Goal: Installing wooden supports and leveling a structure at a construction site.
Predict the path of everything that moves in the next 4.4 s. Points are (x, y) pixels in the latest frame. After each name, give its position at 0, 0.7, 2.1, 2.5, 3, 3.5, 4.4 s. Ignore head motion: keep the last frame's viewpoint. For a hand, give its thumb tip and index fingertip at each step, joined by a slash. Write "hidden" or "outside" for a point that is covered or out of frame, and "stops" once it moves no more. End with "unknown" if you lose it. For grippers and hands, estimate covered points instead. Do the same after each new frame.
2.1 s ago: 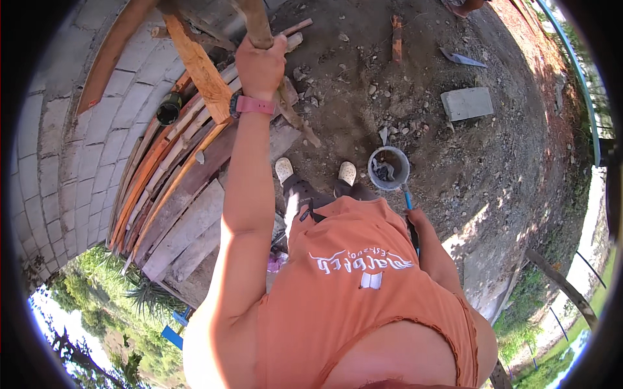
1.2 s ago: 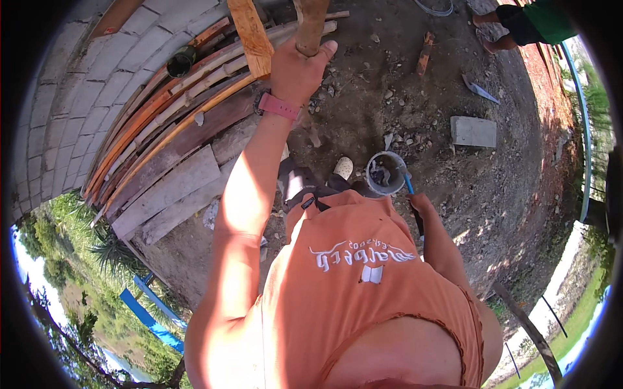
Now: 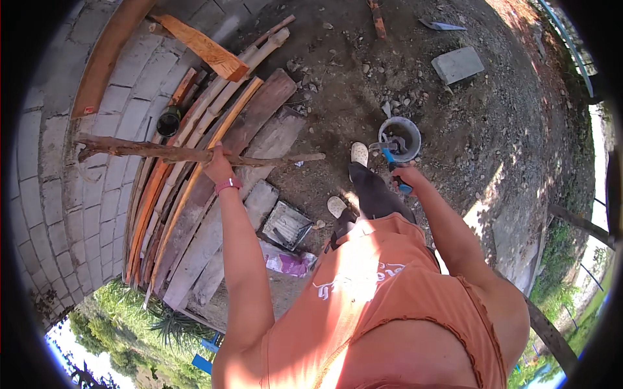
blue-handled claw hammer: (391, 160) (349, 155) (322, 139) (311, 128) (352, 151) (429, 194) (444, 191)
long rough wooden branch: (195, 156) (228, 202) (268, 199) (267, 203) (276, 185) (271, 48) (246, 49)
left hand: (222, 144)/(224, 152) (207, 196)/(212, 202) (185, 219)/(194, 232) (173, 227)/(180, 241) (239, 192)/(240, 199) outside/(254, 12) (257, 53)/(245, 56)
right hand: (393, 173)/(393, 172) (358, 185)/(364, 174) (340, 159)/(340, 155) (336, 145)/(335, 138) (364, 176)/(369, 168) (428, 223)/(434, 217) (441, 215)/(443, 215)

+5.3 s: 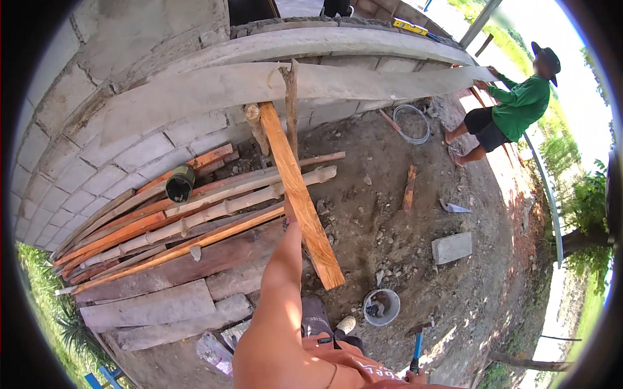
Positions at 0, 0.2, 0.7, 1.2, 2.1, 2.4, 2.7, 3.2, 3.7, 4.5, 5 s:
blue-handled claw hammer: (418, 348) (416, 348) (402, 371) outside (389, 377) (424, 360) (419, 288) (319, 189) (321, 170) (338, 187) (334, 187)
long rough wooden branch: (291, 146) (290, 140) (276, 141) (285, 143) (284, 147) (283, 162) (280, 180) (280, 183) (307, 178) (319, 181) (314, 184)
left hand: (295, 195)/(292, 195) (292, 190)/(294, 191) (295, 192)/(296, 192) (289, 197)/(290, 198) (294, 198)/(291, 197) (293, 195)/(291, 194) (291, 197)/(288, 196) (289, 203)/(282, 203) (284, 199)/(287, 200) (329, 143)/(327, 145) (341, 155)/(335, 150)
right hand: (408, 373)/(412, 373) (404, 373)/(407, 373) (387, 388)/outside (377, 387)/(379, 388) outside (396, 377)/(394, 377) (401, 307)/(405, 307) (314, 212)/(321, 215) (303, 194)/(315, 189) (318, 211)/(327, 204) (315, 211)/(328, 206)

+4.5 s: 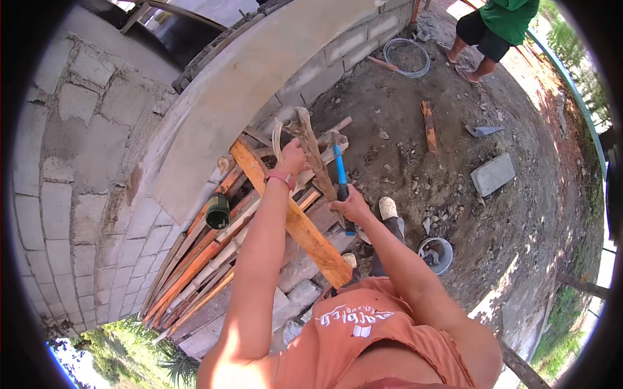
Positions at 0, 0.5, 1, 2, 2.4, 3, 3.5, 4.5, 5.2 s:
blue-handled claw hammer: (341, 173) (337, 175) (343, 170) (338, 169) (339, 167) (329, 156) (300, 158) (285, 161) (286, 165)
long rough wooden branch: (321, 175) (317, 180) (320, 175) (318, 172) (317, 168) (307, 160) (278, 162) (266, 168) (264, 168)
left hand: (310, 144)/(311, 143) (329, 144)/(323, 140) (334, 136)/(333, 141) (319, 144)/(320, 148) (309, 150)/(309, 142) (251, 172)/(244, 169) (239, 148)/(226, 146) (230, 132)/(225, 144) (242, 137)/(235, 146)
right hand: (329, 204)/(337, 192) (326, 205)/(338, 194) (329, 202)/(341, 192) (326, 200)/(338, 190) (326, 197)/(338, 189) (310, 188)/(323, 181) (289, 185)/(303, 177) (279, 188)/(292, 179) (279, 189)/(292, 180)

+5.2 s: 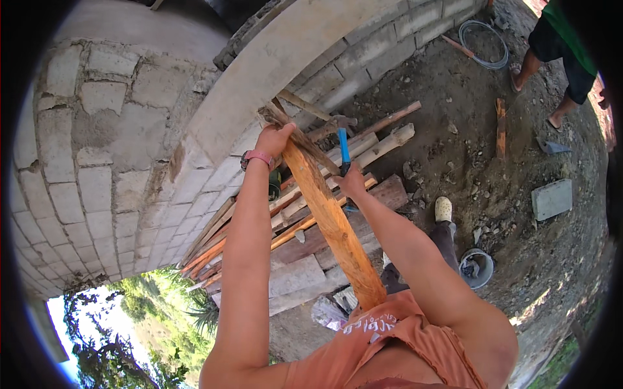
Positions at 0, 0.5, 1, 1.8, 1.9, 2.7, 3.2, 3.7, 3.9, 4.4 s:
blue-handled claw hammer: (345, 152) (372, 159) (357, 161) (377, 158) (355, 170) (465, 146) (426, 148) (441, 189) (458, 219) (489, 262)
long rough wooden branch: (319, 156) (331, 168) (332, 167) (336, 168) (327, 169) (339, 171) (338, 170) (341, 175) (343, 179) (332, 175)
left hand: (296, 124)/(288, 130) (294, 130)/(285, 135) (293, 129)/(284, 134) (292, 129)/(282, 135) (289, 130)/(280, 136) (293, 125)/(282, 132) (291, 126)/(281, 133) (294, 121)/(281, 129) (291, 130)/(281, 136) (289, 207)/(292, 204)
right hand: (334, 178)/(350, 169) (371, 186)/(377, 182) (357, 179)/(356, 189) (368, 182)/(370, 187) (348, 191)/(352, 196) (423, 155)/(423, 158) (385, 171)/(387, 174) (428, 211)/(433, 214) (447, 238)/(450, 240) (483, 264)/(483, 267)

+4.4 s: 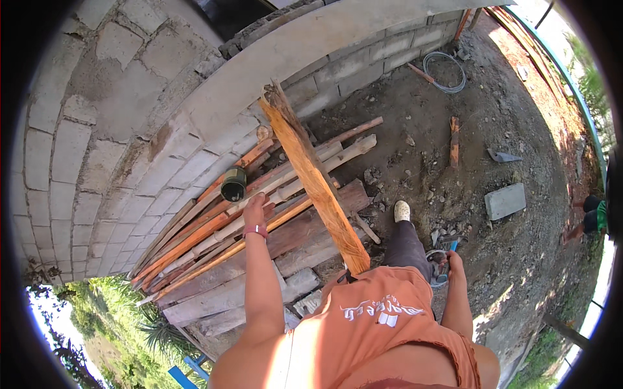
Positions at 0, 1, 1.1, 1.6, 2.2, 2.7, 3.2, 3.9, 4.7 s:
blue-handled claw hammer: (453, 249) (421, 165) (426, 158) (417, 132) hidden hidden (409, 119) stops
short pointed wooden stake: hidden hidden hidden hidden hidden hidden (332, 101) (354, 71) (336, 75)
long grey cement board strip: (316, 34) (316, 34) (316, 34) (316, 34) (316, 34) (316, 34) (316, 34) (332, 47) (315, 41)
left hand: (264, 194)/(266, 193) (314, 221)/(306, 220) (320, 210)/(312, 208) (312, 171)/(310, 172) (350, 167)/(347, 169) (345, 164)/(339, 164) (217, 142)/(208, 140) (217, 94)/(208, 84) (204, 85)/(198, 84)
right hand: (447, 251)/(447, 254) (421, 172)/(424, 173) (425, 166)/(429, 167) (427, 135)/(427, 132) (356, 127)/(354, 125) (355, 135)/(356, 134) (351, 98)/(347, 96) (386, 80)/(386, 69) (356, 88)/(358, 74)

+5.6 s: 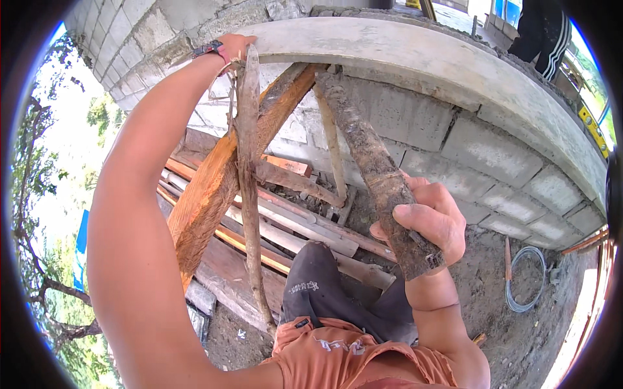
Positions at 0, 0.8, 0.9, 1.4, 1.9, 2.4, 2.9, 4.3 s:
short pointed wooden stake: (378, 170) (388, 172) (387, 169) (328, 168) (299, 144) (279, 102) (271, 105) (248, 36)
long grey cement board strip: (438, 58) (465, 73) (468, 72) (459, 66) (463, 64) (462, 63) (451, 57) (454, 46)
left hand: (250, 64)/(253, 36) (230, 37)/(224, 44) (241, 40)/(236, 48) (250, 43)/(251, 47) (242, 41)/(243, 44) (251, 39)/(252, 42) (241, 44)/(243, 47) (240, 23)/(239, 33)
right hand: (379, 225)/(395, 209) (378, 239)/(396, 220) (381, 232)/(395, 215) (346, 228)/(339, 211) (304, 198)/(297, 182) (282, 137)/(269, 120) (286, 121)/(277, 111) (272, 46)/(273, 32)

